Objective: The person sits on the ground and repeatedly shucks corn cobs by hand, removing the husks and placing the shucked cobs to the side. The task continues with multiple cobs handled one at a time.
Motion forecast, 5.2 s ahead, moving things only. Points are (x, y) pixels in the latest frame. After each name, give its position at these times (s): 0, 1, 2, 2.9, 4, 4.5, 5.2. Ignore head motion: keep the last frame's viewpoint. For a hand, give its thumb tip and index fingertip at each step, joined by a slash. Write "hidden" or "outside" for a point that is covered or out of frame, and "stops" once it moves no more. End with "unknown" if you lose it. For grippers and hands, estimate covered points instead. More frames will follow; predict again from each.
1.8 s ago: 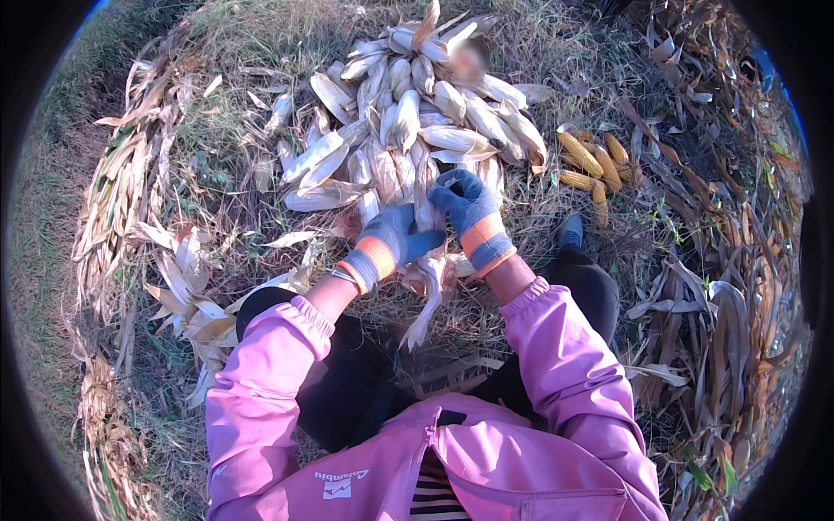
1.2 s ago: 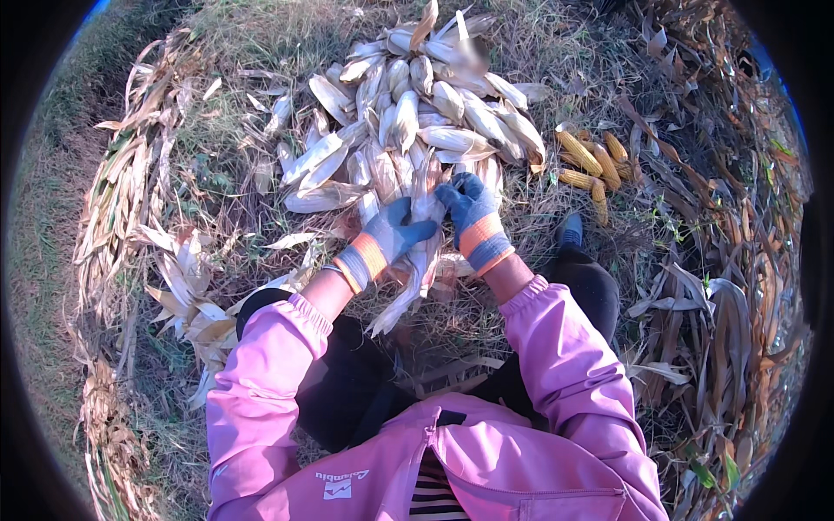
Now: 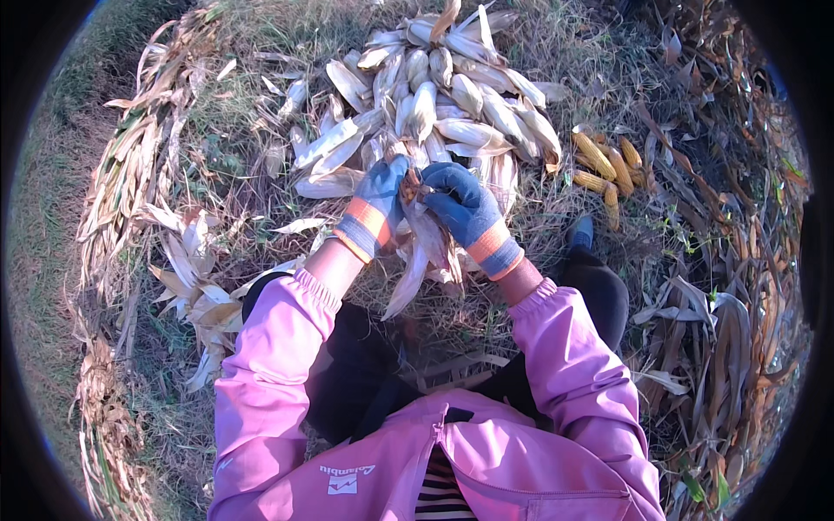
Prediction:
reddish corn cob with sparse kernels: (412, 189) (391, 187) (380, 172) (398, 167) (428, 186) (442, 198) (461, 210)
pale dry corn husk: (424, 247) (398, 242) (399, 216) (412, 218) (456, 207) (470, 198) (470, 179)
left hand: (401, 157)/(416, 164) (373, 168)/(372, 139) (342, 125)/(355, 136) (378, 131)/(377, 128) (417, 174)/(412, 157) (438, 206)/(434, 182) (459, 251)/(458, 221)
right hand: (431, 198)/(431, 191) (423, 220)/(426, 220) (438, 223)/(451, 203) (433, 223)/(447, 204) (457, 212)/(465, 199) (468, 211)/(472, 199) (469, 207)/(475, 196)

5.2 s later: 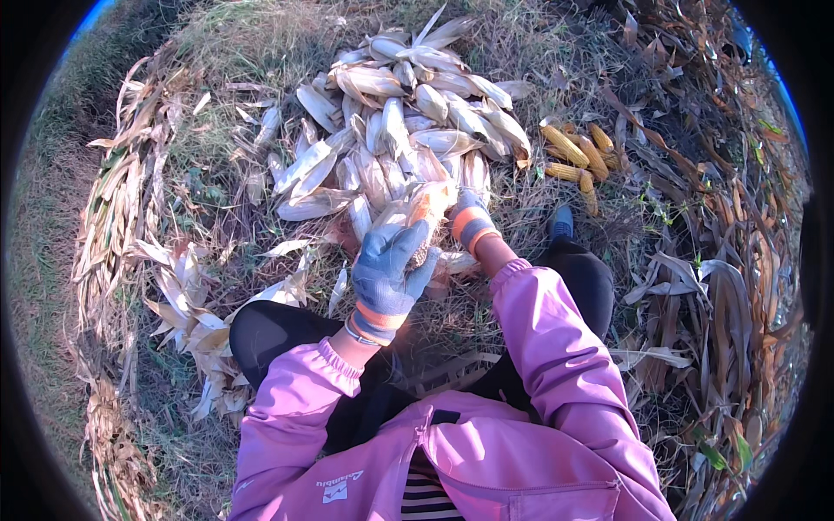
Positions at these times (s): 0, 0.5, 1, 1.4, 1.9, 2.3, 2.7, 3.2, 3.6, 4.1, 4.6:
reddish corn cob with sparse kernels: (427, 216) (390, 201) (373, 201) (317, 183) (313, 179) (294, 156) (283, 181) (368, 214) (545, 129) (575, 164) (575, 164)
full yellow ear of corn: hidden hidden hidden (366, 233) (366, 233) (366, 233) (366, 233) (366, 233) (366, 233) (404, 210) (409, 216)
pale dry corn husk: (430, 185) (425, 188) (414, 195) (443, 153) (554, 115) (376, 143) (293, 246) stops
left hand: (424, 254)/(416, 225) (348, 215)/(344, 202) (312, 207)/(316, 199) (268, 205)/(272, 199) (249, 211)/(256, 208) (229, 212)/(240, 213) (215, 227)/(224, 226) (301, 218)/(310, 215) (350, 217)/(352, 215) (374, 244)/(359, 225) (399, 258)/(389, 249)
right hand: (438, 213)/(443, 201) (422, 207)/(414, 198) (423, 225)/(411, 222) (447, 218)/(443, 213) (521, 153)/(527, 155) (379, 219)/(393, 183) (382, 218)/(379, 196) (394, 228)/(387, 207) (555, 153)/(545, 150) (513, 177)/(505, 173) (486, 186)/(479, 184)

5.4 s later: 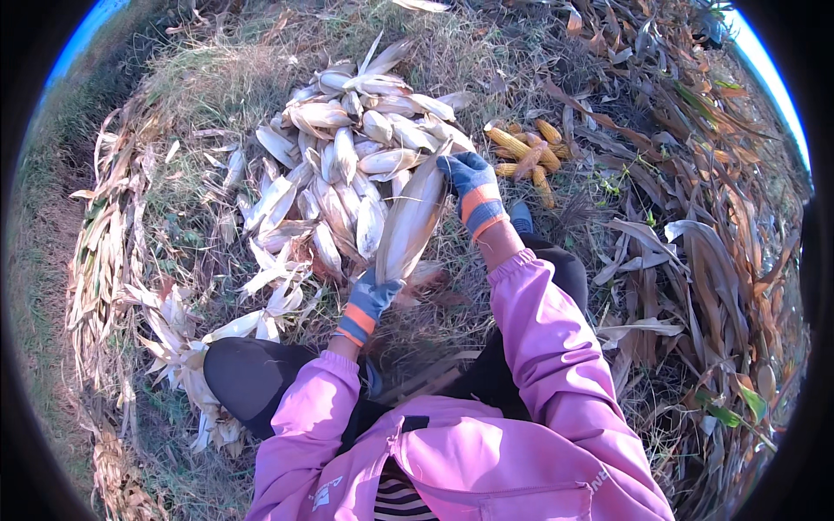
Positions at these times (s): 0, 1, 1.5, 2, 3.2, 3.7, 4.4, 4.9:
full yellow ear of corn: (412, 219) (409, 217) (381, 212) (343, 210) (379, 212) (398, 208) (402, 216) (406, 221)
pale dry corn husk: hidden hidden (388, 207) (351, 233) (381, 252) (398, 255) (402, 259) (403, 260)
left hand: (397, 280)/(393, 266) (392, 274)/(391, 267) (381, 259)/(381, 264) (353, 260)/(359, 254) (375, 276)/(390, 265) (390, 287)/(394, 274) (392, 287)/(397, 276) (397, 300)/(393, 284)
right hand: (443, 159)/(445, 160) (435, 166)/(435, 160) (412, 190)/(408, 185) (370, 265)/(369, 259) (400, 190)/(396, 176) (413, 183)/(414, 173) (415, 177)/(417, 167) (416, 182)/(416, 165)

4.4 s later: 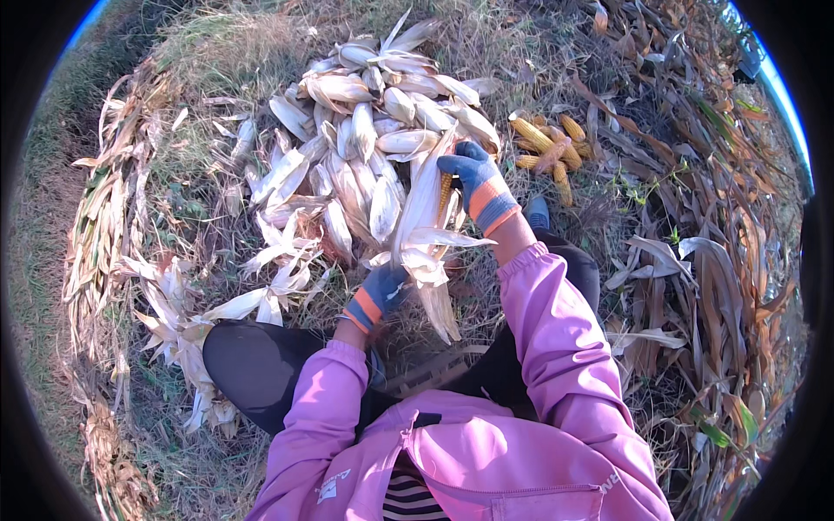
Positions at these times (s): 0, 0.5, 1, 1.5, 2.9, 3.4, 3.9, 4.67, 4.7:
full yellow ear of corn: (426, 203) (428, 209) (433, 208) (425, 201) (377, 239) (370, 241) (353, 258) (284, 246) (284, 245)
pale dry corn husk: (420, 247) (419, 248) (424, 241) (394, 196) (174, 214) (169, 305) stops
left hand: (406, 275)/(411, 263) (408, 288)/(405, 271) (405, 261)/(408, 258) (375, 248)/(384, 241) (202, 242)/(221, 239) (257, 242)/(265, 240) (300, 201)/(317, 207) (210, 204)/(232, 205) (208, 203)/(231, 206)
right hand: (440, 162)/(442, 151) (441, 167)/(442, 149) (444, 162)/(449, 147) (448, 165)/(454, 147) (378, 253)/(372, 241) (373, 254)/(368, 245) (361, 290)/(353, 280) (406, 271)/(404, 236) (406, 264)/(404, 227)

